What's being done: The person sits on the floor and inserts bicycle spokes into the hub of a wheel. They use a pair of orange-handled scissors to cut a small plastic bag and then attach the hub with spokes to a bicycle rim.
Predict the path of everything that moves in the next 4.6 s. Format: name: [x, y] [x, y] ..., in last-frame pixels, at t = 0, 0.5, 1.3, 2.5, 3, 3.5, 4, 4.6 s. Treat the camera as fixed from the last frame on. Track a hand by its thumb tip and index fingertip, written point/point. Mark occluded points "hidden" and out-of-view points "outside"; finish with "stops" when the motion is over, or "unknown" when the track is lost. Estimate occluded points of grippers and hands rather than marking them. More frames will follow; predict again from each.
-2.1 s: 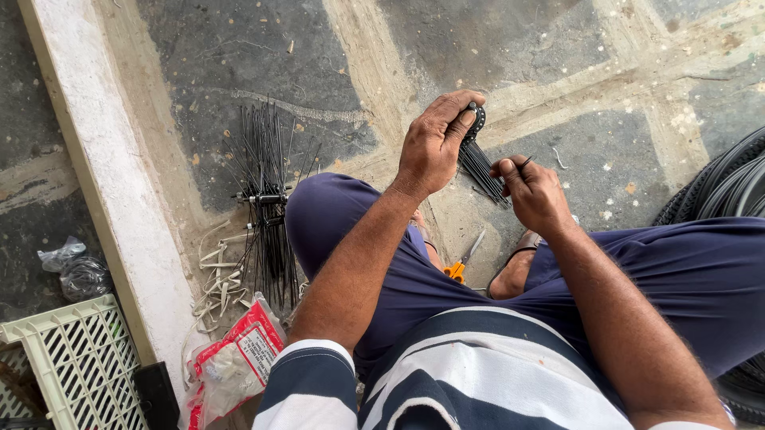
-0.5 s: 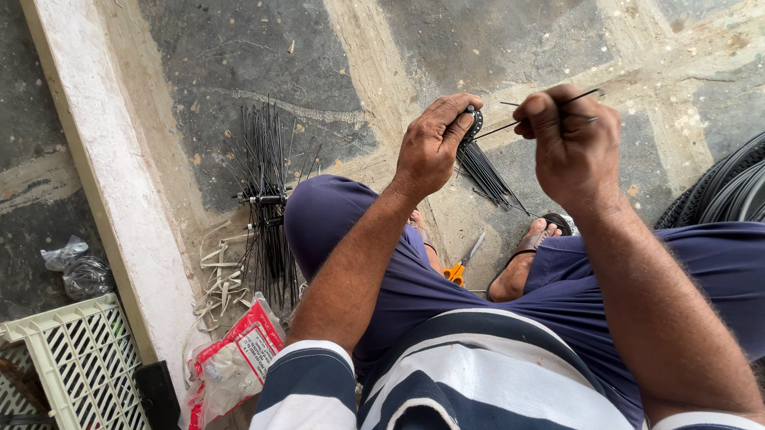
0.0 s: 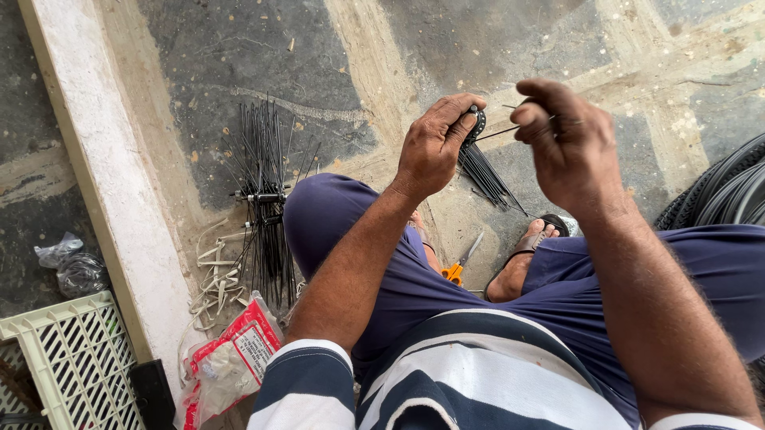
black bicycle wheel hub: [473, 123] [474, 121] [477, 120] [462, 72] [464, 73] [463, 76] [465, 75] [474, 95]
a few black spokes: [516, 128] [574, 100] [550, 97] hidden hidden hidden hidden hidden
bunch of black spokes: hidden hidden hidden hidden [491, 131] [535, 84] [527, 105] [583, 98]
left hand: [471, 116]/[481, 103] [473, 114]/[483, 101] [477, 113]/[486, 100] [458, 71]/[463, 58] [460, 73]/[464, 59] [460, 75]/[465, 59] [463, 74]/[468, 58] [474, 88]/[482, 74]
right hand: [524, 111]/[523, 87] [556, 97]/[546, 82] [529, 91]/[520, 80] [473, 161]/[478, 154] [496, 147]/[495, 145] [523, 90]/[519, 84] [515, 101]/[508, 102] [557, 91]/[555, 92]

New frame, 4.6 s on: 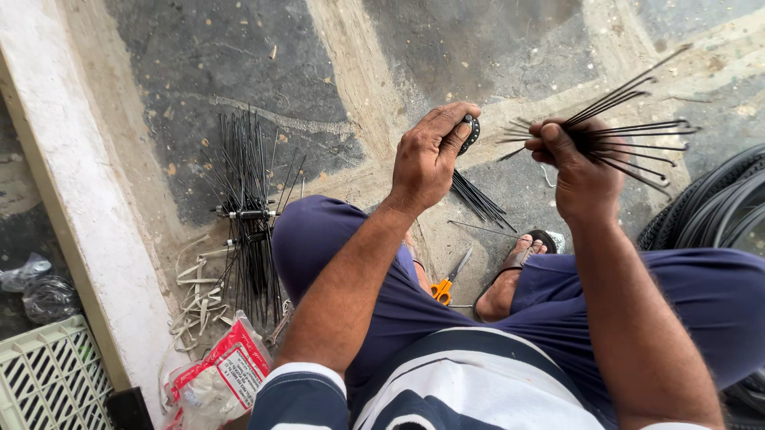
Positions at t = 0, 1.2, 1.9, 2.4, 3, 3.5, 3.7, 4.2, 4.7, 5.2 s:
black bicycle wheel hub: [467, 130] [472, 163] [468, 160] [461, 155] [467, 159] [468, 158] [470, 160] [475, 159] [470, 162] [472, 167]
bunch of black spokes: [577, 135] [531, 164] [554, 152] [568, 144] [572, 142] [588, 140] [580, 139] [567, 156] [603, 164] [581, 175]
left hand: [467, 124]/[475, 109] [473, 152]/[484, 139] [467, 148]/[481, 139] [458, 142]/[471, 134] [463, 145]/[478, 135] [462, 143]/[479, 134] [464, 144]/[481, 136] [470, 145]/[486, 138] [480, 156]/[478, 143] [487, 161]/[479, 154]
right hand: [551, 127]/[549, 127] [501, 150]/[502, 150] [523, 140]/[514, 140] [547, 131]/[534, 144] [544, 129]/[535, 137] [567, 121]/[549, 125] [552, 123]/[537, 128] [555, 113]/[540, 127] [586, 163]/[570, 160] [553, 166]/[545, 164]

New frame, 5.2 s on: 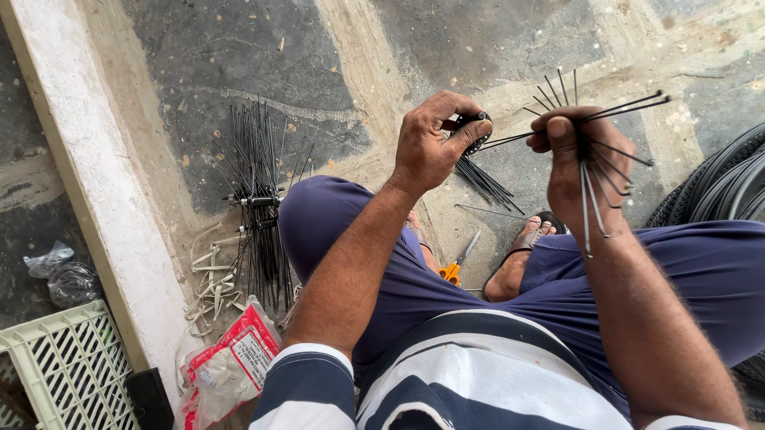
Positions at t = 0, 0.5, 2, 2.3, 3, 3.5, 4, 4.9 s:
bunch of black spokes: [581, 129] [536, 150] [559, 112] [569, 114] [583, 83] [583, 72] [577, 70] [552, 85]
left hand: [488, 124]/[480, 118] [487, 122]/[476, 116] [481, 115]/[478, 105] [478, 114]/[477, 101] [479, 116]/[480, 103] [477, 114]/[479, 101] stops
right hand: [552, 120]/[545, 121] [514, 133]/[513, 120] [528, 97]/[517, 99] [544, 101]/[537, 92] [551, 79]/[542, 73] [557, 58]/[539, 73] [550, 57]/[533, 77] [527, 78]/[524, 63]

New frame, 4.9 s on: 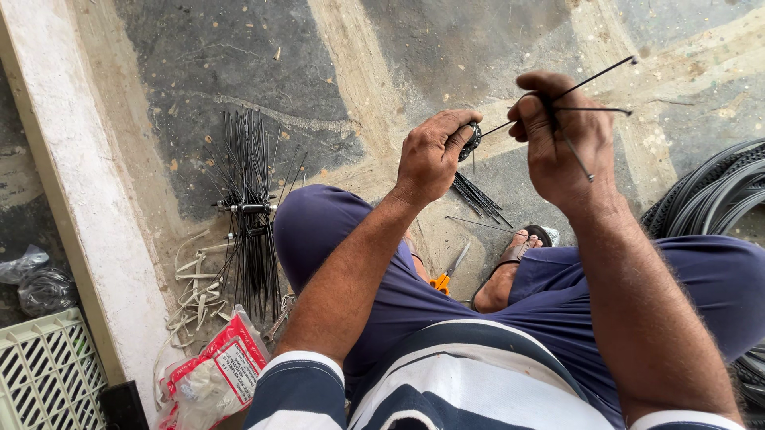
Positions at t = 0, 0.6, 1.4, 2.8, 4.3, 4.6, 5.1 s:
black bicycle wheel hub: [467, 139] [472, 138] [470, 137] [472, 129] [454, 120] [454, 112] [459, 127]
bunch of black spokes: [550, 105] [565, 91] hidden hidden hidden hidden hidden
bunch of black spokes: [473, 195] [473, 195] [473, 195] [473, 195] [515, 154] [522, 136] [585, 92]
left hand: [472, 127]/[477, 116] [473, 130]/[480, 121] [471, 126]/[478, 117] [477, 128]/[477, 115] [466, 113]/[456, 110] [468, 108]/[456, 105] [472, 116]/[459, 115]
right hand: [527, 97]/[523, 83] [536, 97]/[519, 100] [527, 105]/[519, 94] [484, 169]/[491, 159] [500, 155]/[498, 155] [507, 139]/[505, 139] [562, 94]/[553, 96]

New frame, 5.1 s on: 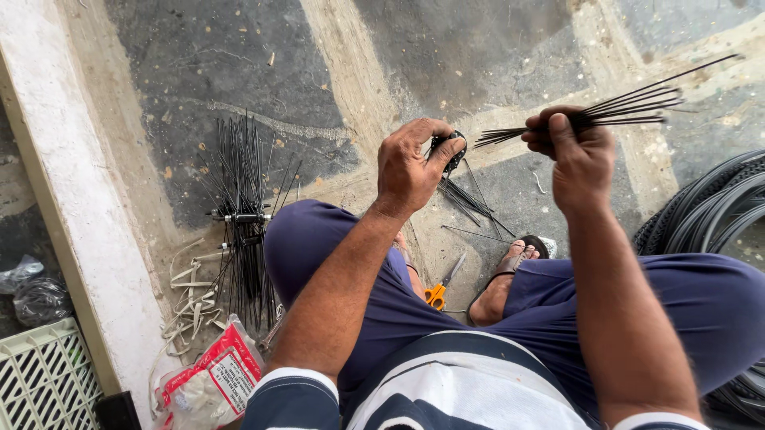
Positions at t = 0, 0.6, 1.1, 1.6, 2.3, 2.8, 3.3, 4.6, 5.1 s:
black bicycle wheel hub: [449, 150] [454, 161] [453, 162] [457, 165] [457, 164] [453, 161] [457, 161] [468, 169] [514, 193]
bunch of black spokes: [578, 119] [579, 138] [518, 152] [492, 140] [560, 136] [549, 141] [507, 150] [522, 195] [537, 203]
left hand: [462, 139]/[450, 137] [472, 149]/[458, 151] [474, 152]/[460, 151] [476, 157]/[464, 154] [474, 156]/[464, 154] [469, 152]/[460, 146] [473, 155]/[466, 146] [485, 157]/[476, 150] [559, 202]/[552, 186]
right hand: [556, 116]/[548, 116] [561, 116]/[546, 124] [501, 135]/[495, 141] [480, 134]/[494, 145] [540, 109]/[535, 101] [530, 117]/[526, 111] [496, 134]/[496, 127] [477, 206]/[491, 165] [504, 198]/[507, 183]

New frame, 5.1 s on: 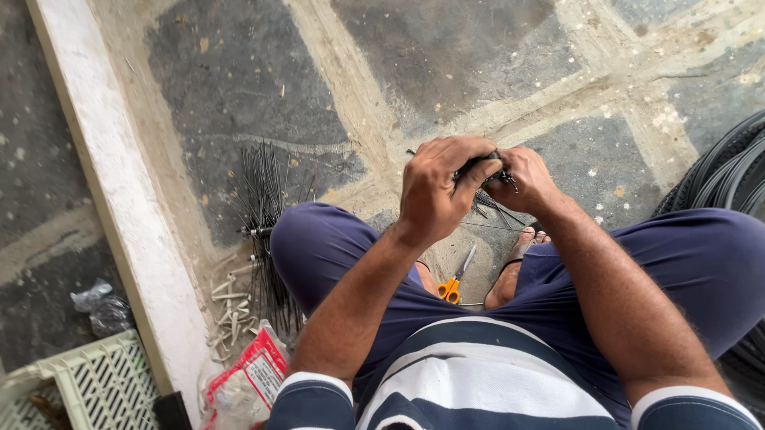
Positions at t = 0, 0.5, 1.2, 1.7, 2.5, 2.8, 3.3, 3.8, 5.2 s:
black bicycle wheel hub: [482, 170] [502, 185] [538, 139] [437, 158] [420, 173] [419, 179] [423, 183] [432, 201] [424, 198]
bunch of black spokes: [507, 177] [551, 114] [563, 114] [568, 125] [723, 278] [762, 276] outside [570, 189] [457, 144]
left hand: [498, 165]/[492, 152] [452, 192]/[459, 161] [507, 193]/[499, 188] [429, 148]/[410, 152] [401, 153]/[373, 163] [387, 154]/[369, 165] [396, 158]/[371, 169] [412, 171]/[389, 170] [411, 169]/[383, 168]
right hand: [487, 181]/[488, 166] [513, 136]/[524, 130] [549, 126]/[551, 107] [552, 129]/[543, 133] [738, 187]/[686, 185] outside outside [534, 184]/[517, 180] [437, 160]/[441, 157]

